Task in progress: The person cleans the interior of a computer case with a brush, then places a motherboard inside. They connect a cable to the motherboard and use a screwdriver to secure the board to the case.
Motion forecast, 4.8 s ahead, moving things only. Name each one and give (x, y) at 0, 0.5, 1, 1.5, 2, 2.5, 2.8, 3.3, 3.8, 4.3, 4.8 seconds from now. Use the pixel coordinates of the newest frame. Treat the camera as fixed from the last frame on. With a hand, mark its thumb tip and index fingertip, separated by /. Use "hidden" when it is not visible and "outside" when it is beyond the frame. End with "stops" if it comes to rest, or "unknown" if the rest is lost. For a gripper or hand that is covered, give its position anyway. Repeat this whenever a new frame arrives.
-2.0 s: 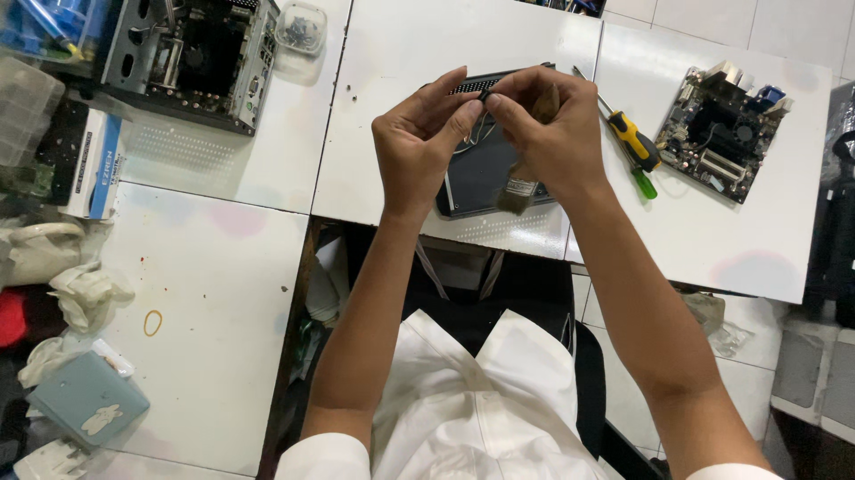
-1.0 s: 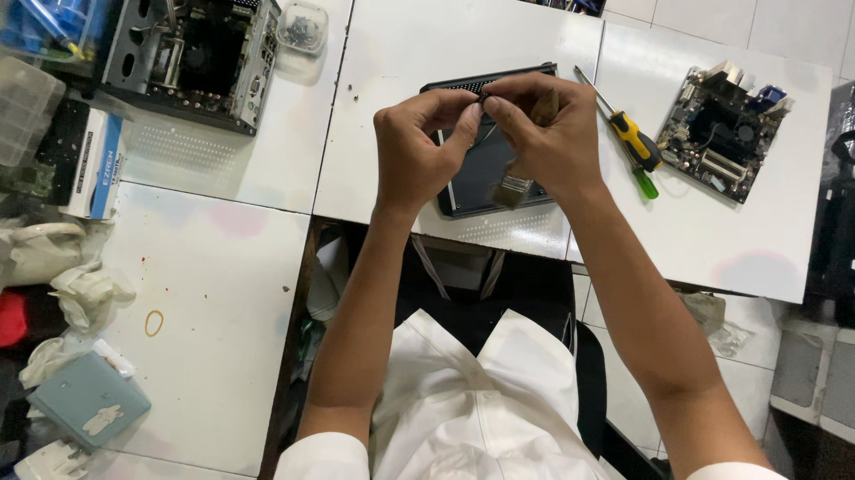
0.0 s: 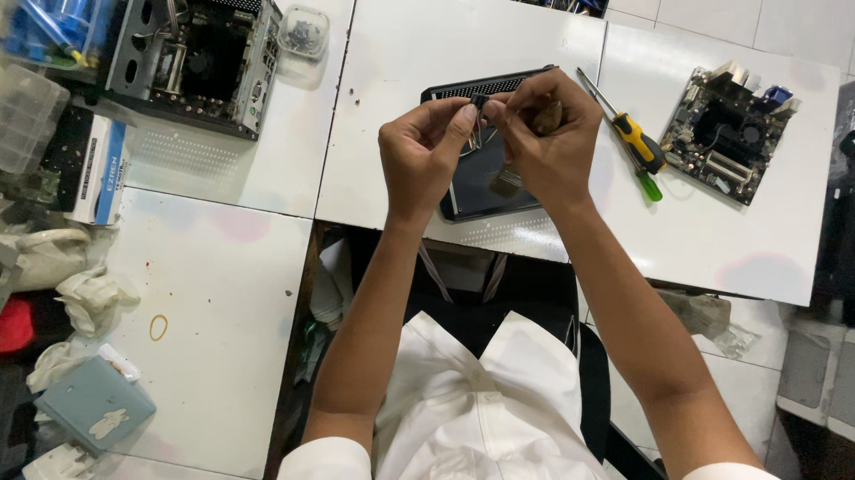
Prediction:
wooden-handled paintbrush: (516, 168) (534, 126) (557, 191) (667, 204) (830, 213) hidden hidden hidden (796, 183) (657, 175) (618, 148)
small motherboard with fan: (728, 135) (728, 135) (728, 135) (728, 135) (718, 132) (712, 146) (707, 149) (724, 140) (727, 106) (613, 98) (468, 148)
thin wire bundle with connectors: (477, 133) (476, 141) (494, 147) (496, 119) (488, 120) (460, 151) (442, 152) (449, 148) (444, 130) (426, 144) (393, 126)
left hand: (471, 111)/(475, 106) (475, 117)/(479, 116) (513, 125)/(513, 117) (521, 130)/(524, 115) (506, 140)/(514, 127) (449, 107)/(442, 99) (476, 146)/(483, 148) (514, 141)/(525, 112) (447, 104)/(459, 95) (417, 101)/(429, 110) (421, 118)/(409, 107)
right hand: (489, 100)/(514, 114) (489, 114)/(481, 98) (520, 113)/(518, 110) (634, 108)/(642, 92) (722, 153)/(750, 104) (707, 159)/(736, 120) (703, 161)/(737, 120) (729, 154)/(759, 118) (732, 153)/(760, 81) (644, 150)/(619, 74) (482, 167)/(472, 115)

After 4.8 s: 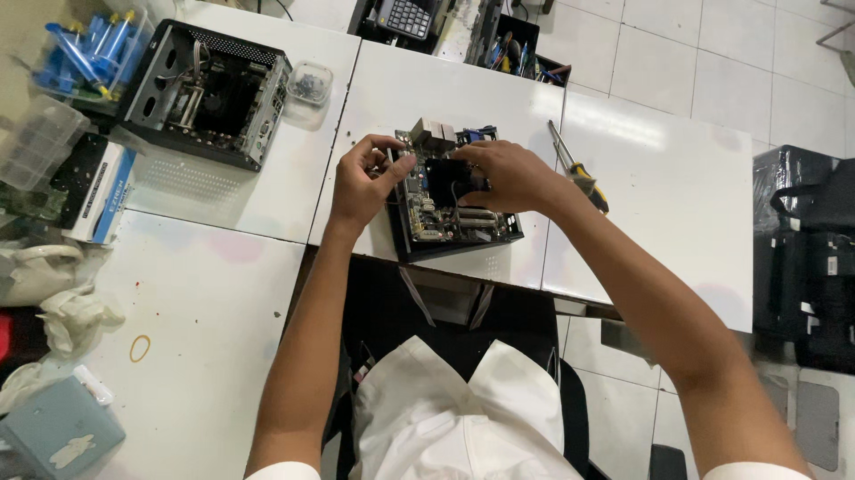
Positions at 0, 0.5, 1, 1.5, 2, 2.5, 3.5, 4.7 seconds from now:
wooden-handled paintbrush: (577, 187) (553, 175) (552, 208) (550, 235) (545, 237) (528, 274) (505, 290) (562, 229)
small motherboard with fan: (452, 184) (443, 173) (440, 195) (438, 199) (446, 202) (444, 200) (442, 193) (448, 206)
black mini computer case: (454, 203) (454, 203) (454, 203) (454, 203) (454, 203) (424, 196) (414, 194) (434, 194)
thin wire bundle with connectors: (385, 165) (380, 167) (368, 195) (372, 190) (333, 182) stops
left hand: (412, 156)/(402, 147) (387, 145)/(379, 132) (323, 147)/(335, 142) (351, 145)/(355, 149) (441, 190)/(429, 144) (457, 211)/(457, 179) (452, 219)/(464, 175) (407, 142)/(366, 113)
right hand: (463, 200)/(455, 156) (463, 197)/(449, 158) (432, 181)/(463, 165) (421, 186)/(465, 160) (489, 172)/(495, 168) (495, 221)/(498, 201) (491, 237)/(501, 228) (488, 170)/(497, 150)

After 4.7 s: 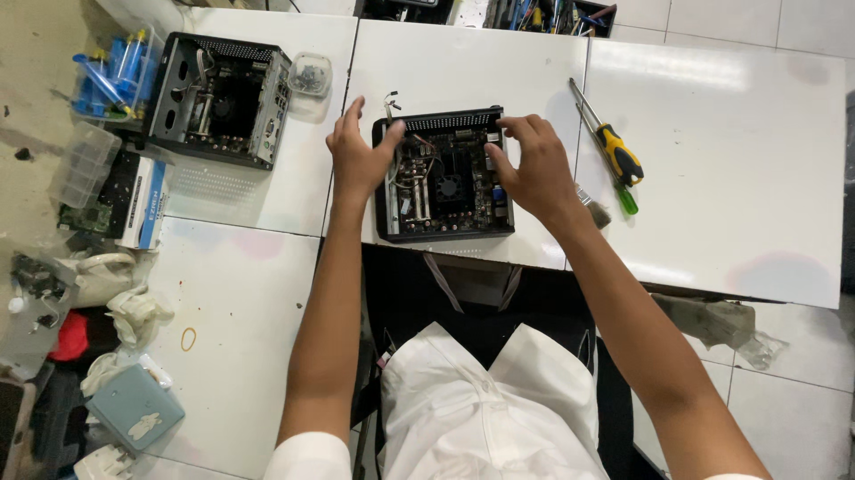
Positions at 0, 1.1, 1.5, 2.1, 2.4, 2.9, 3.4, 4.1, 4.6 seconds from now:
wooden-handled paintbrush: (585, 201) (564, 184) stops
black mini computer case: (444, 176) (442, 185) (442, 185) (442, 185) (450, 187) (447, 184) (448, 184) (451, 182) (425, 192)
thin wire bundle with connectors: (391, 112) (369, 151) (358, 151) (378, 163) (376, 162) (367, 165) (369, 163) (371, 162) (349, 152)
left hand: (402, 125)/(361, 100) (380, 156)/(388, 137) (365, 151)/(363, 123) (404, 150)/(403, 146) (397, 151)/(393, 145) (397, 152)/(391, 148) (399, 150)/(392, 145) (396, 148)/(392, 144) (365, 128)/(363, 113)
right hand: (489, 147)/(498, 123) (420, 168)/(405, 173) (457, 140)/(442, 135) (412, 144)/(406, 138) (416, 149)/(414, 148) (409, 156)/(413, 153) (412, 153)/(413, 152) (412, 151)/(415, 156) (401, 150)/(394, 130)

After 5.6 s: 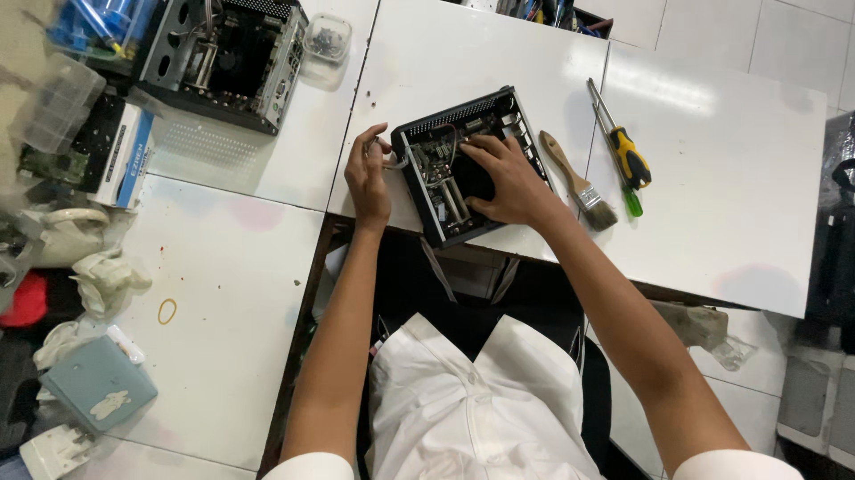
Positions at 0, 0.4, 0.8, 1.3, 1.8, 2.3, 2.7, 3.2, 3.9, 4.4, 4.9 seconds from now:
small motherboard with fan: (470, 173) (479, 170) (481, 170) (482, 170) (482, 169) (484, 171) (484, 171) (482, 173) (489, 167) (467, 162) (467, 148)
black mini computer case: (469, 168) (477, 161) (476, 160) (477, 161) (477, 161) (478, 163) (478, 165) (478, 166) (480, 161) (462, 156) (463, 141)
thin wire bundle with connectors: (395, 160) (438, 110) stops
left hand: (372, 142)/(384, 123) (414, 141)/(404, 108) (403, 140)/(405, 111) (402, 140)/(406, 112) (404, 142)/(407, 113) (404, 140)/(409, 113) (402, 141)/(409, 114) (405, 138)/(409, 113) (466, 171)/(456, 144) (533, 174)/(469, 122) (519, 176)/(483, 114)
right hand: (469, 203)/(460, 148) (472, 193)/(471, 141) (468, 191)/(471, 148) (469, 191)/(472, 151) (467, 190)/(471, 147) (468, 189)/(472, 147) (469, 190)/(473, 146) (468, 191)/(473, 147) (550, 173)/(552, 168) (570, 183)/(568, 168) (574, 180)/(583, 164)

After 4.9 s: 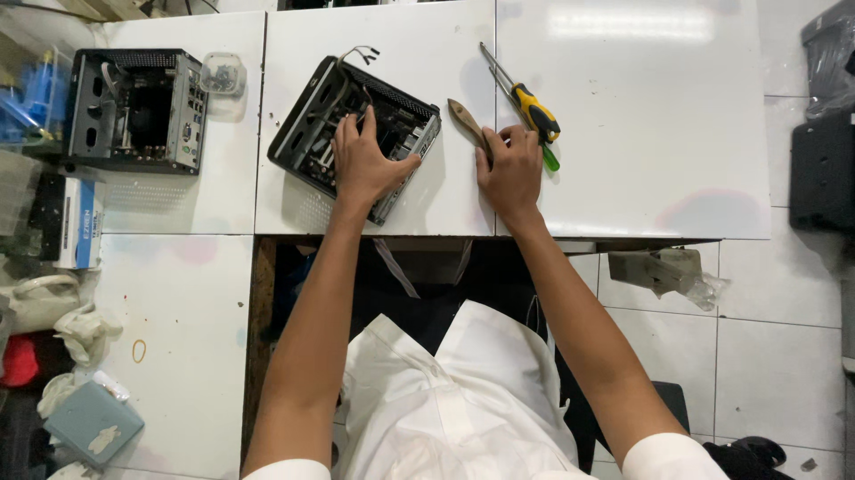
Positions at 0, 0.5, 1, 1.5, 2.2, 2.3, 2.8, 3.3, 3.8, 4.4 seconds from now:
small motherboard with fan: (362, 144) (362, 142) (363, 139) (366, 142) (387, 157) stops
black mini computer case: (355, 139) (355, 132) (356, 130) (359, 134) (381, 150) (380, 150) (373, 152) stops
yellow and black screwdriver: (525, 99) (525, 99) (525, 99) (525, 99) (525, 99) (525, 99) (525, 99) (525, 99) (531, 101) (526, 81)
tiny screw: hidden hidden hidden hidden hidden hidden hidden (274, 133) (280, 122) (256, 99)
left hand: (417, 159)/(369, 108) (423, 155)/(361, 113) (430, 151)/(365, 103) (430, 156)/(367, 110) (462, 149)/(380, 125) (460, 147)/(377, 124) (350, 145)/(347, 138) (272, 147)/(260, 134) (278, 118)/(278, 117) (261, 105)/(254, 98)
right hand: (480, 149)/(485, 131) (480, 149)/(485, 133) (480, 150)/(486, 132) (481, 150)/(487, 136) (479, 152)/(484, 136) (480, 153)/(485, 137) (475, 148)/(480, 132) (537, 137)/(553, 111) (543, 136)/(559, 121) (552, 92)/(563, 80)

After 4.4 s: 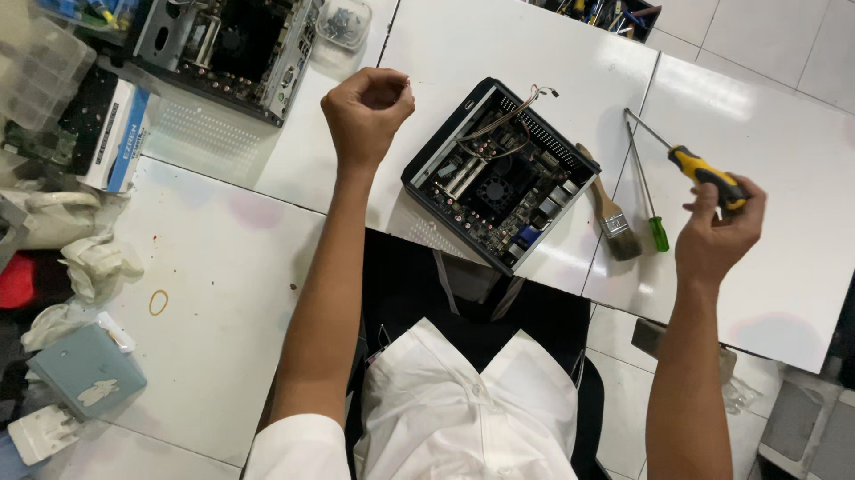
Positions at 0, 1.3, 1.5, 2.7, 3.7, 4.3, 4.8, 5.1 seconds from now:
black mini computer case: (501, 176) (501, 176) (501, 176) (501, 176) (499, 173) (505, 165) (501, 167) (505, 153)
yellow and black screwdriver: (689, 164) (648, 246) (651, 250) (663, 238) (655, 201) (576, 125) (517, 94) (602, 80)
tiny screw: (407, 83) (491, 213) (494, 210) (508, 195) (517, 168) (475, 134) (487, 112) (496, 98)
left hand: (409, 90)/(407, 81) (490, 229)/(484, 192) (492, 227)/(486, 190) (506, 208)/(507, 162) (425, 169)/(412, 152) (436, 121)/(430, 108) (429, 121)/(430, 107) (501, 186)/(472, 149)
right hand: (713, 186)/(731, 180) (733, 288)/(757, 246) (734, 291)/(761, 252) (707, 263)/(762, 240) (702, 214)/(740, 203) (595, 124)/(629, 103) (517, 87)/(545, 61) (625, 68)/(666, 47)

